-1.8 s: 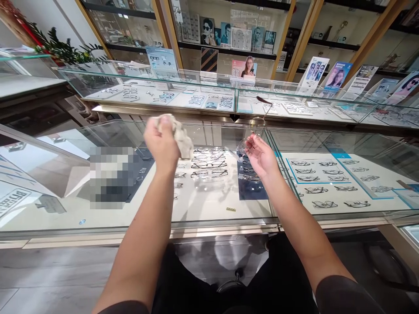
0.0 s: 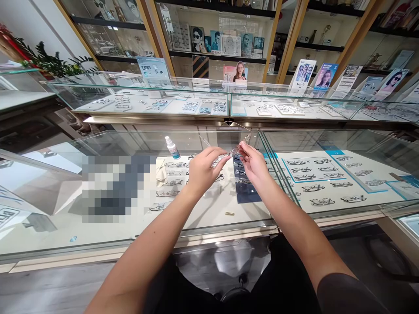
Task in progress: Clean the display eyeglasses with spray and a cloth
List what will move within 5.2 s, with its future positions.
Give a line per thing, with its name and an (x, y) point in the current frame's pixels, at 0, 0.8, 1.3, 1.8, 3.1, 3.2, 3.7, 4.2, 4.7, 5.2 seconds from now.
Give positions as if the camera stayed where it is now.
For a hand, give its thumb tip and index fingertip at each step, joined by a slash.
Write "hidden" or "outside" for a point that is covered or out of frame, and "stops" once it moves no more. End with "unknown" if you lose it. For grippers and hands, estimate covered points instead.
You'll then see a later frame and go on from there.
round thin metal eyeglasses: (234, 152) (225, 136) (227, 140) (225, 138) (233, 82) (232, 83) (229, 87) (225, 92) (227, 90) (228, 90)
left hand: (229, 157)/(228, 156) (202, 141)/(201, 144) (204, 141)/(203, 145) (215, 150)/(202, 138) (220, 97)/(204, 76) (220, 97)/(204, 77) (223, 101)/(207, 77) (226, 103)/(208, 80) stops
right hand: (240, 141)/(241, 143) (243, 139)/(245, 130) (249, 139)/(245, 138) (250, 141)/(248, 140) (253, 96)/(263, 82) (254, 96)/(263, 82) (252, 102)/(258, 88) (252, 104)/(256, 89) (255, 102)/(256, 86) (255, 101)/(255, 86)

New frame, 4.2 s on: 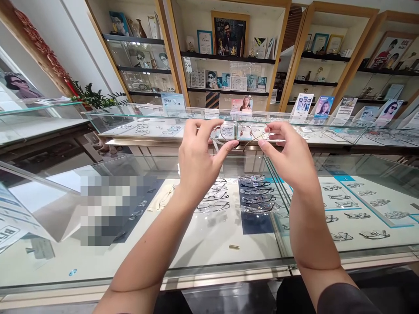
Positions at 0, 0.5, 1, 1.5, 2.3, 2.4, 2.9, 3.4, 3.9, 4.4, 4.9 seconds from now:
round thin metal eyeglasses: (238, 133) (240, 132) (241, 131) (241, 128) (242, 128) (242, 129) (243, 130) (241, 129) (241, 130) (241, 126) (233, 123)
left hand: (240, 143)/(225, 125) (240, 142)/(225, 124) (241, 141)/(226, 125) (230, 136)/(222, 119) (233, 136)/(221, 120) (236, 138)/(223, 121) (240, 141)/(225, 121) (236, 139)/(223, 122) (238, 138)/(222, 121) (236, 137)/(218, 116) (226, 130)/(211, 115)
right hand: (262, 141)/(264, 129) (264, 140)/(265, 127) (264, 139)/(264, 127) (260, 139)/(264, 127) (263, 139)/(263, 124) (264, 138)/(263, 124) (265, 140)/(265, 123) (263, 139)/(264, 122) (261, 140)/(262, 124) (259, 137)/(261, 118) (263, 129)/(260, 114)

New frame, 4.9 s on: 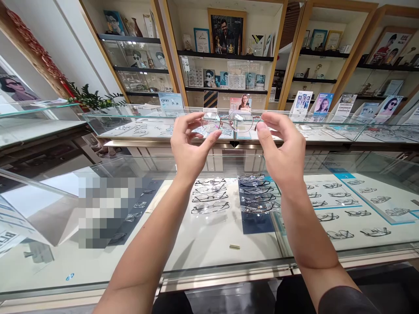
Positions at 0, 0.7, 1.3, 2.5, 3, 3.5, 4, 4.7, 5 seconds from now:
round thin metal eyeglasses: (228, 123) (230, 128) (230, 130) (228, 141) (229, 132) (225, 147) (207, 217) hidden hidden
dark-rimmed eyeglasses: (210, 208) (210, 208) (210, 208) (210, 208) (210, 208) (210, 208) (210, 208) (219, 210) (219, 210)
left hand: (222, 130)/(205, 115) (224, 135)/(208, 114) (223, 137)/(210, 117) (237, 152)/(230, 127) (234, 142)/(232, 149) (225, 155)/(223, 159) (213, 215)/(215, 216) (211, 216)/(210, 214) (212, 209)/(210, 208)
right hand: (258, 129)/(256, 113) (259, 118)/(245, 122) (254, 123)/(244, 128) (239, 146)/(241, 153) (240, 139)/(239, 144) (221, 163)/(228, 171) (246, 173)/(250, 172) (246, 194)/(245, 184) (247, 208)/(244, 191)

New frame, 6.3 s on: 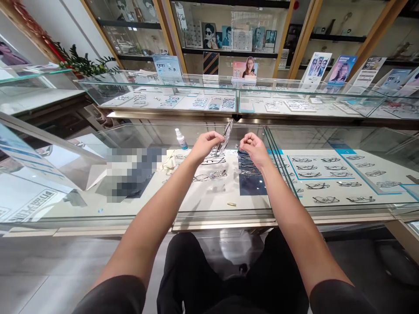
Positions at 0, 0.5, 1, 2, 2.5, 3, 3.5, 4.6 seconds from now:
left hand: (225, 139)/(223, 141) (227, 144)/(226, 146) (230, 147)/(228, 150) (222, 139)/(220, 142) (223, 139)/(222, 142) (229, 148)/(227, 148) (220, 137)/(217, 140) (229, 147)/(226, 148)
right hand: (240, 147)/(246, 141) (232, 146)/(240, 144) (228, 150)/(239, 147) (241, 141)/(248, 140) (232, 148)/(237, 150) (229, 145)/(233, 148) (237, 144)/(242, 148) (225, 152)/(224, 146)

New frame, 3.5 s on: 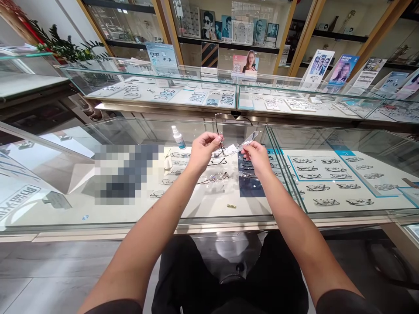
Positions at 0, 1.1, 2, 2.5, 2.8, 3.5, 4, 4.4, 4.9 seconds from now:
small spray bottle: (178, 138) (178, 138) (178, 138) (178, 138) (177, 138) (200, 143) (211, 149) stops
dark-rimmed eyeglasses: (226, 141) (231, 146) (233, 147) (239, 147) (240, 144) (237, 144) (228, 147) stops
left hand: (224, 137)/(219, 140) (233, 149)/(229, 149) (235, 149)/(232, 149) (182, 129)/(172, 122) (184, 135)/(171, 128) (190, 118)/(202, 147) (215, 133)/(214, 158) (217, 136)/(215, 158) (212, 130)/(213, 158)
right hand: (241, 145)/(246, 149) (228, 154)/(227, 147) (230, 154)/(228, 149) (236, 150)/(235, 145) (237, 149)/(235, 143) (233, 149)/(230, 149) (230, 152)/(227, 156) stops

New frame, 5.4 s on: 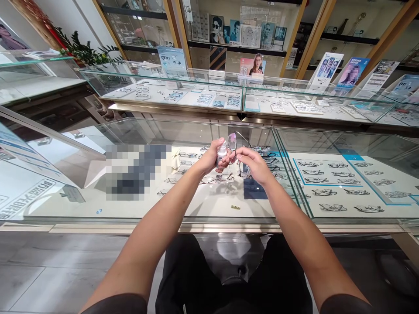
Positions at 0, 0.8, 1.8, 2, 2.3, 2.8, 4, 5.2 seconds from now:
cream cleaning cloth: (175, 160) (175, 160) hidden hidden hidden (168, 163) hidden (233, 143)
small spray bottle: (222, 151) (227, 158) (184, 141) stops
dark-rimmed eyeglasses: (232, 148) (247, 141) (245, 144) (245, 144) (247, 144) (247, 143) (248, 143) (243, 147)
left hand: (225, 137)/(223, 159) (234, 145)/(226, 166) (177, 127)/(187, 136) (177, 126)/(190, 135) (149, 121)/(156, 117) (179, 157)/(169, 152) unknown
right hand: (236, 155)/(231, 159) (248, 144)/(242, 147) (247, 146)/(241, 147) (246, 146)/(240, 147) (249, 145)/(243, 147) (249, 145)/(244, 147) (248, 146)/(243, 148) (244, 146)/(239, 152)

